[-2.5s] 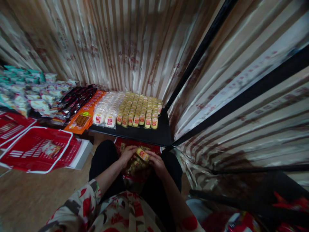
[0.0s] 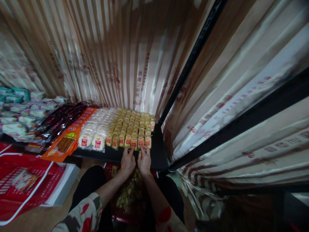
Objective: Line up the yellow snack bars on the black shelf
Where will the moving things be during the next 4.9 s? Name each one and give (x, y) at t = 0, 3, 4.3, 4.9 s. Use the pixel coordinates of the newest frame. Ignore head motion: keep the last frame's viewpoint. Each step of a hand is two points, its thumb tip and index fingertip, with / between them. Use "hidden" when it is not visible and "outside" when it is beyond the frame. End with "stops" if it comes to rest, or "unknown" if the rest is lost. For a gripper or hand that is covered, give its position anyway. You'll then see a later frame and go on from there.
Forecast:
yellow snack bar with red label: hidden (131, 182) (157, 129) (154, 131)
left hand: (132, 156)/(136, 147) (130, 180)/(131, 180) (155, 125)/(157, 126) (155, 131)/(155, 132)
right hand: (141, 152)/(139, 144) (135, 189)/(133, 181) (160, 130)/(160, 126) (154, 131)/(153, 126)

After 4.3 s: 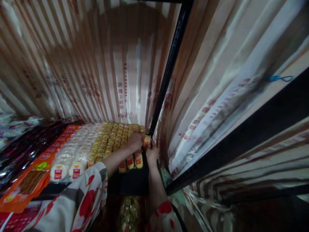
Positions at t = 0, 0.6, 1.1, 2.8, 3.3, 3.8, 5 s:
left hand: (143, 139)/(146, 139) (145, 145)/(145, 146) (144, 144)/(143, 145) outside outside unknown
right hand: (149, 142)/(149, 138) (144, 143)/(143, 138) (143, 144)/(142, 138) unknown

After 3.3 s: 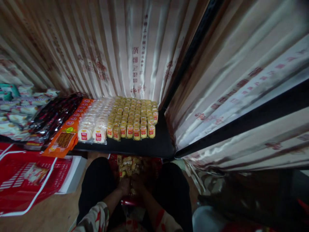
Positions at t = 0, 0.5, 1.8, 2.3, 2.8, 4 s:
yellow snack bar with red label: hidden hidden (150, 154) (165, 125) (158, 121) (158, 122)

